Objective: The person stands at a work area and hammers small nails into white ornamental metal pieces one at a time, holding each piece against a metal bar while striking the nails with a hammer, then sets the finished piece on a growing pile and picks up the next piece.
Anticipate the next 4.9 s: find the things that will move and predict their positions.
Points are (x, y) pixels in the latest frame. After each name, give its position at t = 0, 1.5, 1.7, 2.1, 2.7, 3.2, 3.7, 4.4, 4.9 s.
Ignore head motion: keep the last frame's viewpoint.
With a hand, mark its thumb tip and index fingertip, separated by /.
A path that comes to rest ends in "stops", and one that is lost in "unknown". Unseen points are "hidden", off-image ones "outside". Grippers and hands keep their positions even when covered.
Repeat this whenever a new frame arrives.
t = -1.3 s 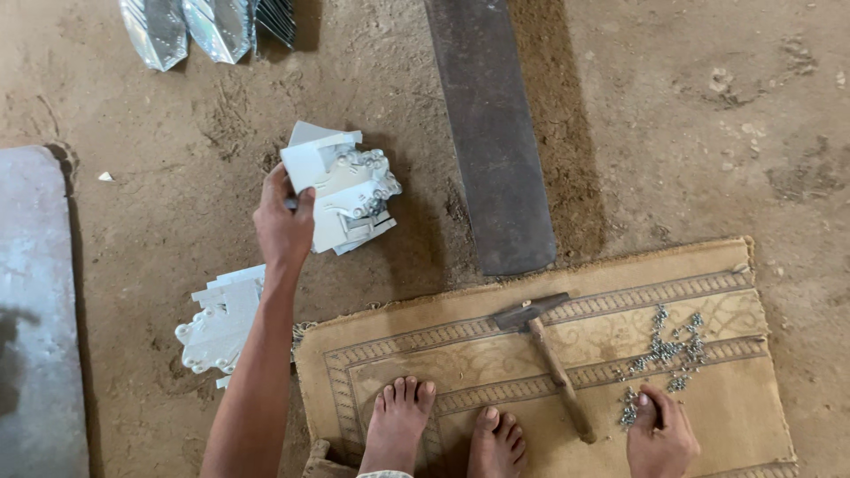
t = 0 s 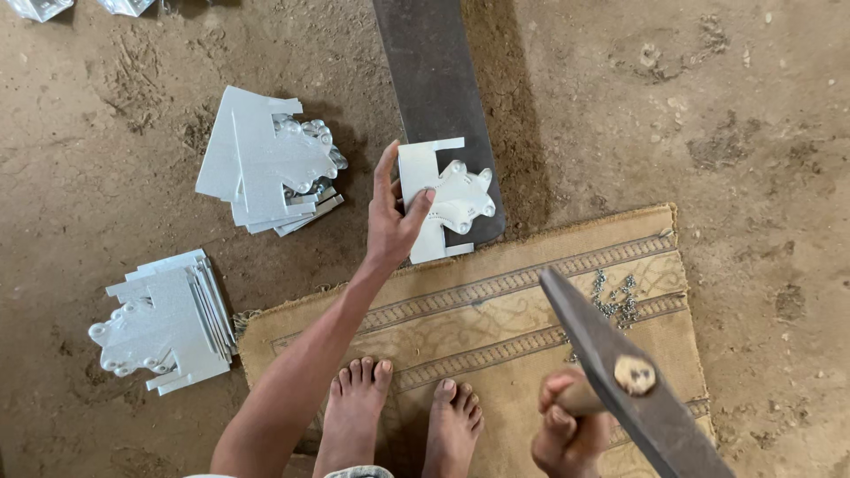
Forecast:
wooden-handled hammer: (614, 385) (512, 294) (512, 294) (520, 328) (579, 302) (652, 328) (508, 339) (505, 318) (505, 318)
white ornamental metal piece: (442, 199) (431, 208) (425, 207) (430, 215) (429, 208) (431, 208) (429, 210) (425, 245) (415, 243)
left hand: (431, 193)/(394, 145) (423, 201)/(383, 148) (418, 200)/(379, 156) (428, 209)/(387, 156) (425, 205)/(386, 151) (424, 201)/(387, 147) (422, 203)/(388, 151) (429, 231)/(396, 170) (418, 230)/(390, 169)
right hand: (564, 407)/(559, 382) (511, 288)/(513, 283) (476, 258)/(490, 242) (524, 372)/(529, 372) (545, 355)/(544, 360) (591, 354)/(617, 351) (495, 362)/(516, 342) (549, 328)/(553, 324) (482, 287)/(491, 271)

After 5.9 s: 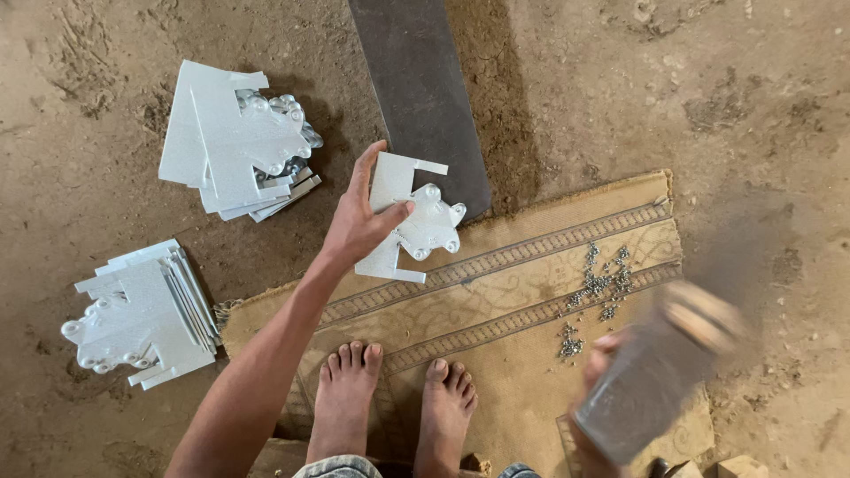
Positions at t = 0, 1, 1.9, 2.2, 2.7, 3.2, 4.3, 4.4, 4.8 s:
wooden-handled hammer: (657, 358) (495, 322) (505, 323) (594, 368) (618, 366) (581, 331) (510, 279) (547, 302) (670, 435)
white ornamental metal piece: (408, 219) (427, 241) (418, 235) (416, 238) (411, 239) stops
left hand: (411, 206)/(379, 142) (430, 231)/(410, 161) (428, 229)/(412, 154) stops
right hand: (599, 378)/(604, 363) (574, 327)/(577, 322) (518, 358)/(525, 358) (547, 374)/(547, 367) (544, 359)/(546, 345) (527, 343)/(539, 330) (522, 336)/(531, 328) (548, 353)/(568, 342) (643, 451)/(630, 413)

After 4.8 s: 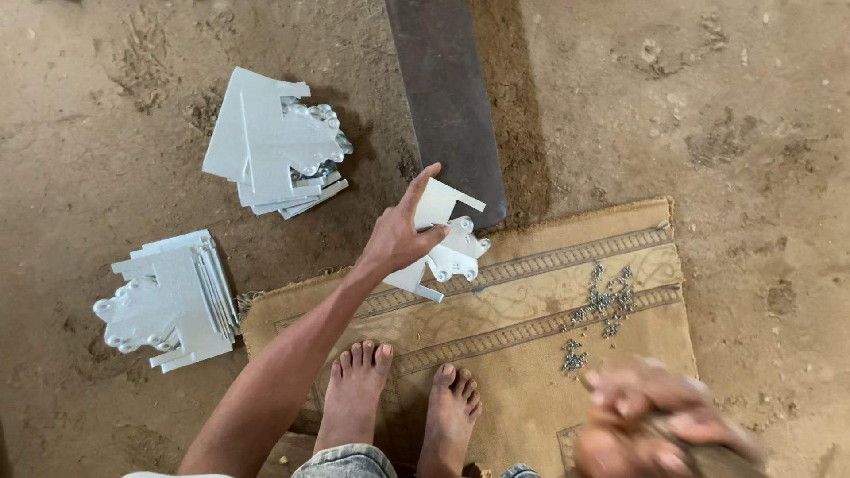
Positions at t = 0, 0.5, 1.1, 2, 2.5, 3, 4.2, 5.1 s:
wooden-handled hammer: (677, 428) (501, 316) (501, 316) (501, 316) (495, 305) (558, 317) (522, 274) (511, 321)
white ornamental metal piece: (436, 242) (307, 242) (168, 298) (162, 305) stops
white ornamental metal piece: (284, 142) (284, 142) (284, 142) (287, 139) (442, 179) (448, 192) (447, 191) (437, 199)
left hand: (444, 234)/(432, 165) (300, 245)/(268, 186) (231, 278)/(197, 241) (289, 159)/(250, 102) (441, 183)/(403, 132) (450, 194)/(410, 136) (445, 192)/(408, 134) (433, 197)/(389, 135)
right hand: (653, 439)/(640, 406) (537, 355)/(543, 344) (444, 346)/(460, 353) (554, 337)/(548, 330) (481, 305)/(500, 282) (549, 375)/(552, 367) (526, 326)/(531, 326) (542, 338)/(527, 339)

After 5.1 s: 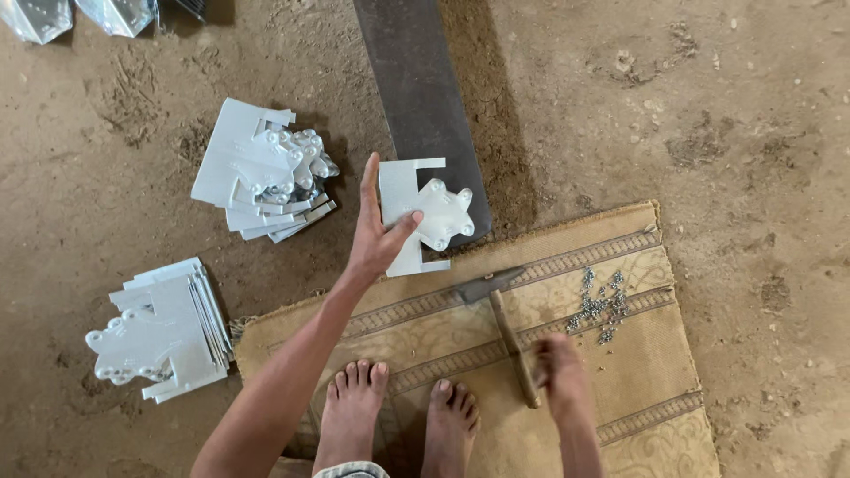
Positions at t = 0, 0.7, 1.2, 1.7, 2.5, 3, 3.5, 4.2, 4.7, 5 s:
wooden-handled hammer: (507, 332) (507, 332) (520, 319) (555, 308) (498, 335) (498, 335) (498, 335) (619, 403) (748, 373) (514, 302)
white ornamental metal piece: (422, 215) (416, 215) (421, 217) (422, 217) (404, 233) (416, 245) (400, 244) (413, 243) stops
left hand: (419, 213)/(372, 155) (410, 212)/(369, 163) (418, 217)/(374, 156) (417, 219)/(377, 157) (406, 228)/(365, 175) (416, 239)/(383, 176) (401, 234)/(373, 176) (415, 236)/(387, 175) stops
right hand: (539, 347)/(524, 349) (466, 243)/(474, 231) (535, 378)/(527, 379) (558, 362)/(564, 355) (560, 357)/(563, 348) (573, 332)/(574, 328) (468, 260)/(472, 251) (551, 389)/(549, 370) (665, 394)/(642, 386) (508, 344)/(516, 335)

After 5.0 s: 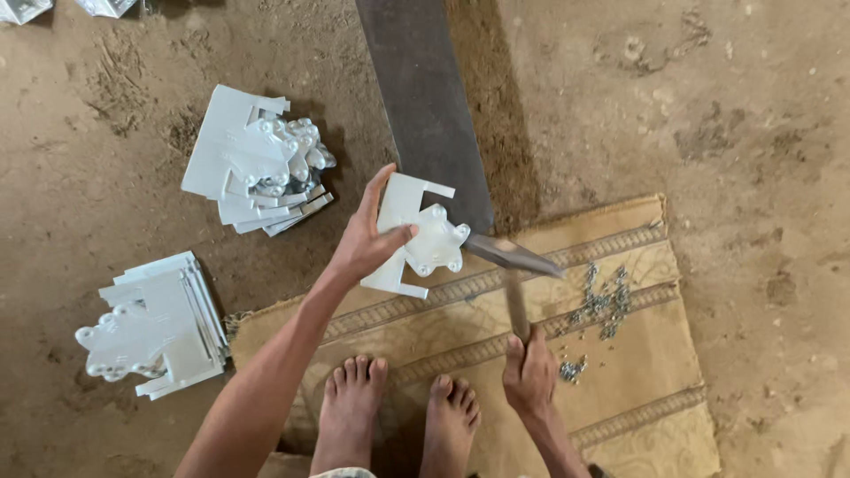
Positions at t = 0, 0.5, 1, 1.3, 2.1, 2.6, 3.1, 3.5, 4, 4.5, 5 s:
wooden-handled hammer: (517, 299) (516, 332) (516, 332) (516, 332) (592, 380) (721, 405) (502, 326) (499, 326) (499, 326) (499, 326) (487, 312)
white ornamental metal piece: (412, 235) (426, 256) (428, 252) (413, 260) (426, 253) (426, 253) (379, 256) (147, 333) stops
white ornamental metal piece: (234, 147) (234, 147) (234, 147) (234, 147) (234, 147) (234, 147) (234, 147) (234, 147) (243, 151) (185, 175) (434, 205)
left hand: (414, 228)/(391, 164) (432, 250)/(417, 183) (432, 250)/(419, 183) (417, 256)/(402, 182) (433, 249)/(418, 179) (432, 245)/(420, 178) (375, 261)/(346, 198) (193, 312)/(163, 278) (266, 120)/(202, 73) (178, 148)/(133, 136) (431, 201)/(385, 144)
right hand: (509, 340)/(518, 331) (583, 347)/(582, 341) (578, 328)/(578, 331) (452, 265)/(460, 251) (551, 402)/(549, 386) (629, 410)/(615, 402) (519, 367)/(529, 351) (452, 366)/(465, 356) (441, 363)/(451, 353) (537, 346)/(543, 339) (475, 320)/(495, 299)

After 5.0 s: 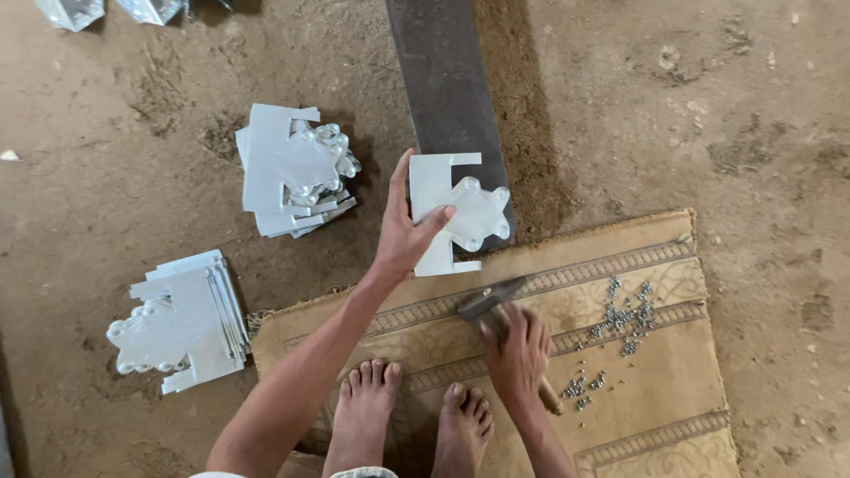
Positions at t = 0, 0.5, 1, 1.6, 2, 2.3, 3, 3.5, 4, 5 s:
wooden-handled hammer: (505, 323) (611, 391) (681, 417) (495, 332) (499, 325) (499, 325) (528, 333) (607, 336) (544, 323) (523, 311)
white ornamental metal piece: (456, 214) (455, 209) (457, 207) (444, 212) (437, 215) (443, 216) (443, 215) (446, 215) (444, 216) (429, 242)
left hand: (454, 210)/(410, 152) (454, 207)/(408, 151) (453, 203)/(410, 147) (447, 208)/(410, 151) (442, 217)/(403, 159) (441, 213)/(402, 158) (442, 214)/(407, 159) (441, 212)/(408, 157) (440, 212)/(406, 157) (430, 239)/(401, 174)
right hand: (492, 330)/(513, 310) (583, 427)/(571, 402) (593, 427)/(593, 402) (533, 371)/(536, 371) (588, 365)/(592, 361) (512, 301)/(511, 292) (536, 400)/(531, 400) (588, 394)/(589, 383) (524, 360)/(528, 356) (480, 285)/(482, 287)

